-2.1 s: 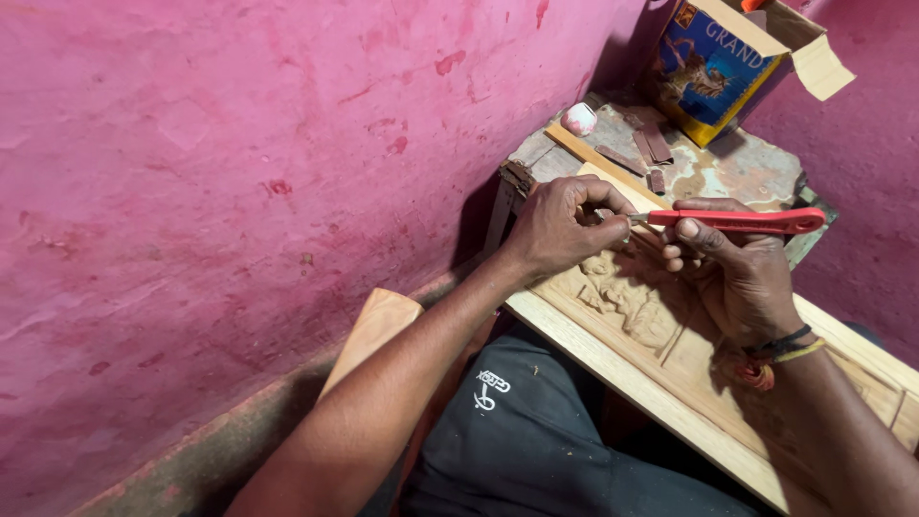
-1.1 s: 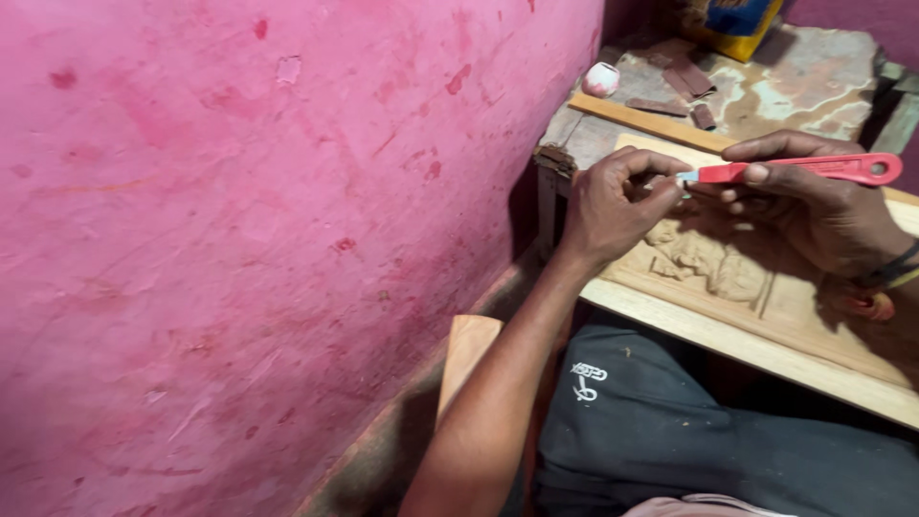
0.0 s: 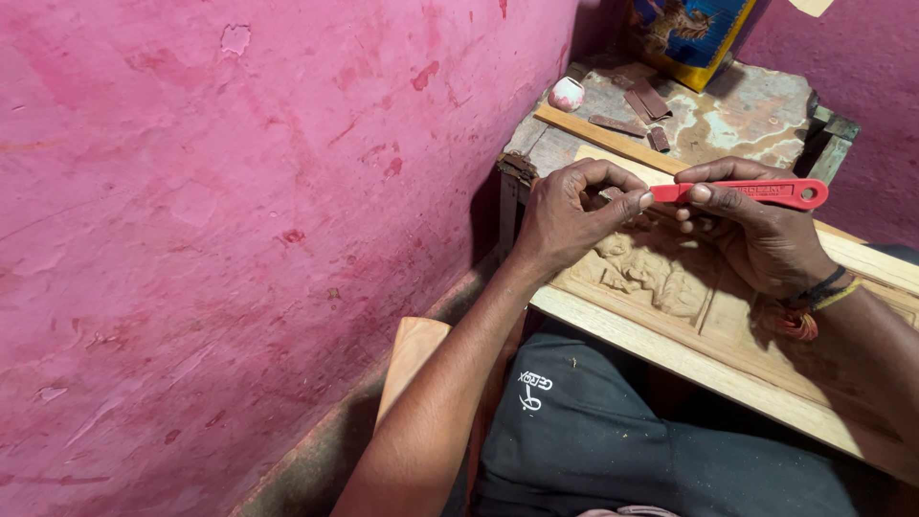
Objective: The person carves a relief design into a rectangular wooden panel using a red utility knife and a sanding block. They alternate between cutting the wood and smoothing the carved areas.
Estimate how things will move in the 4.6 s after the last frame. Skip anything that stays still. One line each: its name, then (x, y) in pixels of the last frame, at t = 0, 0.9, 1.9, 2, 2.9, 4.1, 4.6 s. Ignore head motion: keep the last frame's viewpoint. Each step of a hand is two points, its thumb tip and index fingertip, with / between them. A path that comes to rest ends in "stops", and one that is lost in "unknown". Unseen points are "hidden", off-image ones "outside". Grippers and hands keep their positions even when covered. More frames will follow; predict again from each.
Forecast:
red utility knife: (735, 194) (737, 187) (685, 251) (687, 249) (686, 256) (658, 249) (664, 266)
folded brown sandpaper piece: (596, 200) (574, 141) stops
left hand: (643, 196)/(637, 195) (572, 154)/(565, 135) (570, 152)/(571, 145) stops
right hand: (705, 189)/(692, 179) (712, 177)/(696, 174) (667, 258)/(653, 248) (667, 257)/(652, 248) (663, 263)/(655, 253) (665, 269)/(658, 244) (665, 275)/(666, 252)

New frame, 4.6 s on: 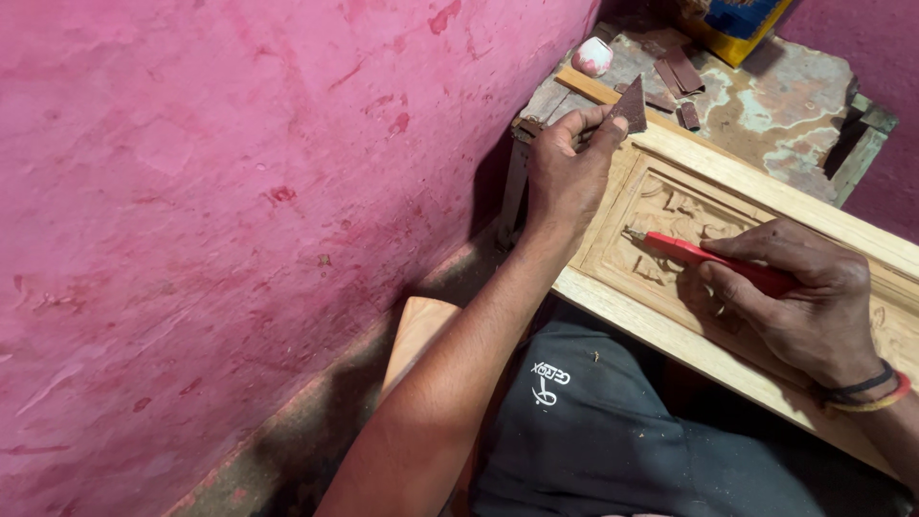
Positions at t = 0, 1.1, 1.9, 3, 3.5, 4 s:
red utility knife: (712, 261) (697, 271) (700, 279) (706, 281) (706, 273) (703, 280)
right hand: (713, 271)/(716, 246) (697, 282)/(708, 268) (694, 286)/(713, 281) (702, 284)/(730, 289) (704, 283)/(719, 276) (701, 289)/(722, 288)

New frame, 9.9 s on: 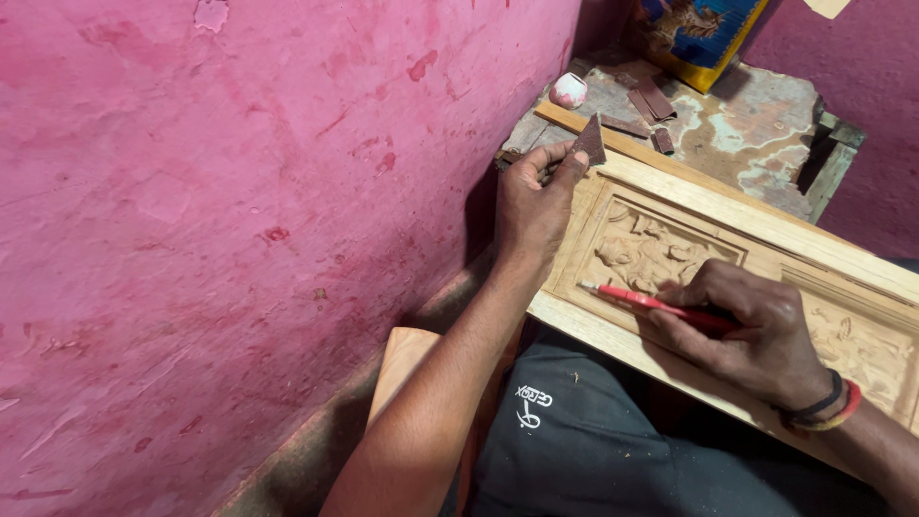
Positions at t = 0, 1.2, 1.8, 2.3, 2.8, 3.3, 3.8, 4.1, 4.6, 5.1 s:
right hand: (660, 318)/(677, 307) (665, 309)/(681, 299) (657, 314)/(689, 311) (670, 313)/(680, 305) (671, 306)/(672, 290) (672, 307)/(672, 290) (666, 315)/(668, 296) (674, 302)/(679, 287) stops

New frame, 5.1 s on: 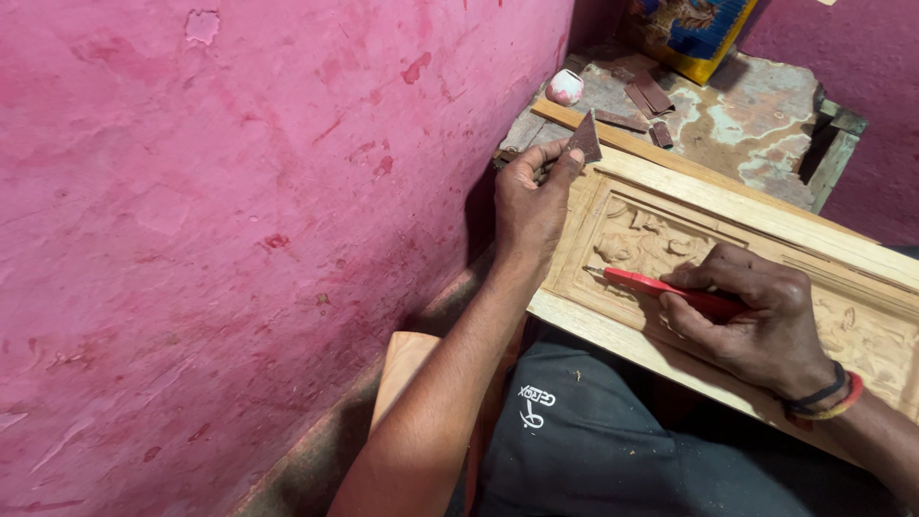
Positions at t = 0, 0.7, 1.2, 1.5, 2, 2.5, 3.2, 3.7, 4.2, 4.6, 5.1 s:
red utility knife: (671, 290) (666, 299) (669, 296) (669, 293) (670, 291) (675, 282) (682, 272) (679, 272) (680, 275) (691, 271) (702, 249)
folded brown sandpaper piece: (586, 141) (586, 141) (586, 140) (587, 141) (587, 141) (587, 140) (592, 145) (589, 144) (588, 145) (590, 146) (589, 163)
right hand: (672, 299)/(674, 281) (666, 308)/(668, 284) (670, 306)/(671, 284) (666, 302)/(669, 284) (672, 299)/(674, 282) (677, 292)/(681, 278) (696, 282)/(689, 257) (690, 284)/(687, 263) (689, 288)/(686, 269) (700, 280)/(696, 259) (713, 254)/(707, 233)

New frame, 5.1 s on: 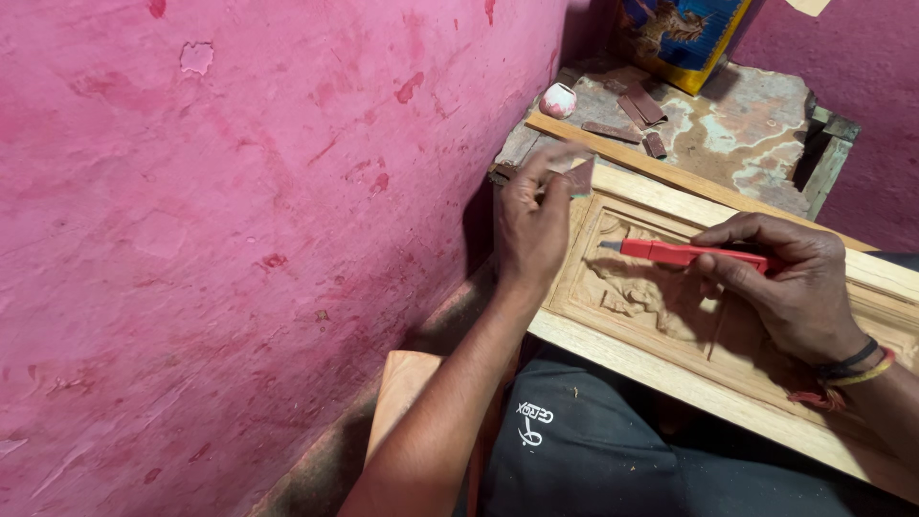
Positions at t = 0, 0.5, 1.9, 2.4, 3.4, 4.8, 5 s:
red utility knife: (695, 257) (709, 232) (732, 215) (744, 225) (696, 305) (691, 315) (697, 320)
folded brown sandpaper piece: (579, 175) (598, 214) (588, 209) (590, 209) (578, 183) stops
left hand: (558, 178)/(582, 158) (647, 197)/(630, 204) (638, 197)/(622, 207) (639, 194)/(623, 205) (568, 157)/(588, 165) stops
right hand: (706, 262)/(700, 241) (720, 238)/(718, 221) (755, 216)/(760, 199) (749, 233)/(751, 208) (675, 296)/(659, 283) (672, 312)/(659, 302) (670, 316)/(664, 308)

